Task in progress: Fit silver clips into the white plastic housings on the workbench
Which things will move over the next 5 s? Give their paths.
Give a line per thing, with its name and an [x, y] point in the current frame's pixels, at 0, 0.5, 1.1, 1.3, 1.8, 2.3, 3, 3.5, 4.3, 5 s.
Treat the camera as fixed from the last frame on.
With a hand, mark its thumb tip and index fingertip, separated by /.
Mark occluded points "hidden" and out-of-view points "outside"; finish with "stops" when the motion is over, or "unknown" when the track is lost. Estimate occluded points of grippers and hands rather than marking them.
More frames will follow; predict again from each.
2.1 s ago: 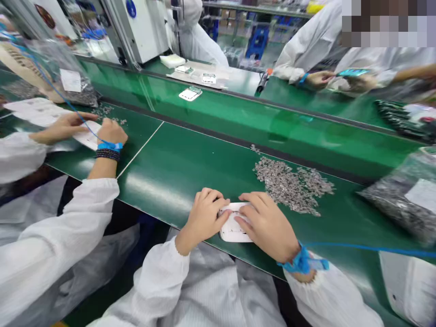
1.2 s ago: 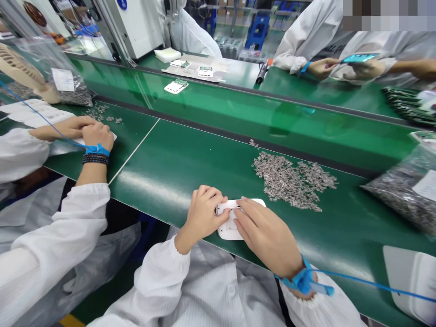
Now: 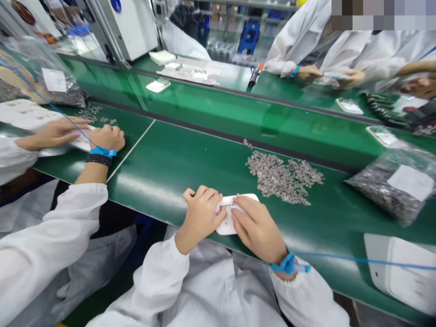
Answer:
white plastic housing: [235, 214] [171, 169] [108, 148] stops
white plastic housing: [402, 271] [318, 249] [255, 233] [256, 233] [255, 228] [255, 226] [256, 229] [249, 229] stops
left hand: [221, 207]/[222, 204] [188, 187]/[174, 173] [239, 221]/[244, 212] [240, 222]/[242, 213] [237, 215]/[236, 200] [239, 216]/[238, 203] [233, 210]/[234, 207] [234, 211]/[234, 209] [232, 210]/[231, 215] [235, 216]/[239, 212]

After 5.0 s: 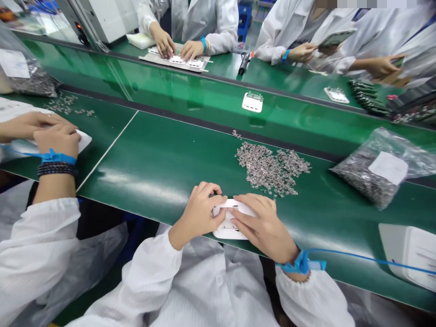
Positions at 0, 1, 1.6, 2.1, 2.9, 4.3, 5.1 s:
white plastic housing: [234, 219] [265, 226] [230, 205] [191, 175] [109, 113] stops
white plastic housing: [412, 254] [412, 254] [412, 254] [412, 254] [247, 231] [237, 221] [239, 220]
left hand: [223, 207]/[228, 203] [223, 205]/[224, 204] [221, 206]/[225, 203] [173, 190]/[175, 184] [221, 212]/[230, 202] [223, 207]/[224, 208] [223, 205]/[228, 204]
right hand: [235, 218]/[229, 211] [234, 214]/[227, 212] [233, 205]/[227, 202] [298, 209]/[312, 200] [265, 188]/[263, 186] [233, 208]/[232, 212] [240, 215]/[237, 208]

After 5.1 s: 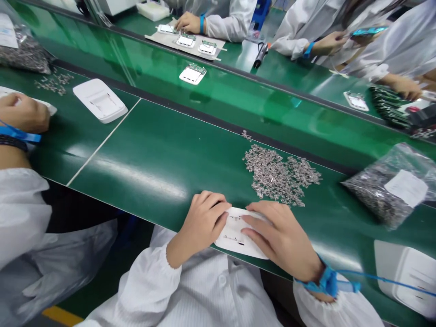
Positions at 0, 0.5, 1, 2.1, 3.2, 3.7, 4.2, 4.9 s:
white plastic housing: [243, 233] [240, 234] [242, 232] [191, 177] stops
white plastic housing: [410, 277] [410, 277] [410, 277] [258, 228] [257, 241] [257, 241] [257, 238] [250, 237]
small silver clip: hidden hidden hidden hidden hidden [278, 196] [280, 214] [250, 220]
left hand: [226, 213]/[231, 211] [230, 216]/[230, 213] [229, 217]/[232, 211] [250, 233]/[245, 220] [240, 227]/[246, 220] [240, 227]/[246, 220] [243, 228]/[247, 221] [244, 225]/[246, 221]
right hand: [245, 227]/[242, 218] [245, 229]/[236, 221] [250, 233]/[241, 225] [283, 235]/[279, 227] [274, 198]/[274, 195] [283, 199]/[277, 196] [289, 219]/[284, 216] [255, 229]/[252, 232]

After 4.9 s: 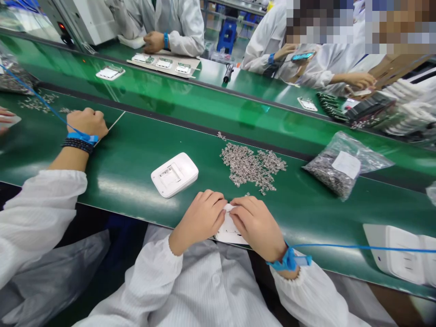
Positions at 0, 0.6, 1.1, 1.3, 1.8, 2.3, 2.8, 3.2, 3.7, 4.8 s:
right hand: [233, 212]/[232, 215] [230, 208]/[232, 213] [238, 215]/[241, 215] [239, 215]/[239, 216] [239, 216]/[237, 219] [238, 216]/[236, 217] [239, 223]/[234, 217] [239, 223]/[233, 217] [238, 221]/[234, 217] [236, 214]/[231, 212]

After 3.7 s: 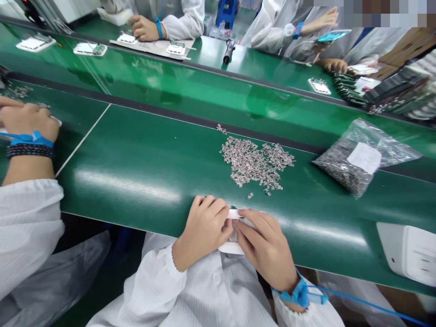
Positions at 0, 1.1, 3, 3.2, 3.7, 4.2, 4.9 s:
white plastic housing: [236, 232] [229, 245] [11, 133] stops
white plastic housing: [410, 252] [410, 252] [316, 223] [245, 230] [199, 212] [210, 213] [205, 210]
small silver clip: [250, 195] [250, 195] [250, 195] [250, 195] [243, 197] [247, 203] [203, 221]
left hand: [228, 218]/[229, 214] [228, 217]/[227, 216] [205, 205]/[215, 204] [233, 229]/[230, 208] [188, 202]/[187, 195] [191, 211]/[195, 205] [200, 218]/[202, 207]
right hand: [240, 228]/[236, 224] [238, 221]/[232, 217] [285, 220]/[318, 207] [256, 229]/[267, 209] [242, 196]/[243, 201] [250, 202]/[251, 208] [209, 225]/[201, 224]

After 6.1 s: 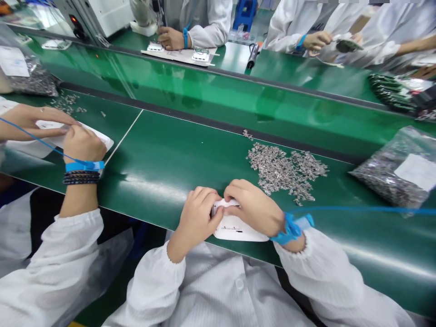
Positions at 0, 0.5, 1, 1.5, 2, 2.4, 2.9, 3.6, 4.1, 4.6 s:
right hand: [229, 205]/[229, 202] [238, 214]/[231, 211] [238, 213]/[231, 213] [238, 212]/[233, 215] [240, 213]/[235, 210] [235, 205]/[232, 203] [235, 203]/[232, 207] [233, 204]/[230, 205] [234, 203]/[234, 206] [234, 203]/[230, 203]

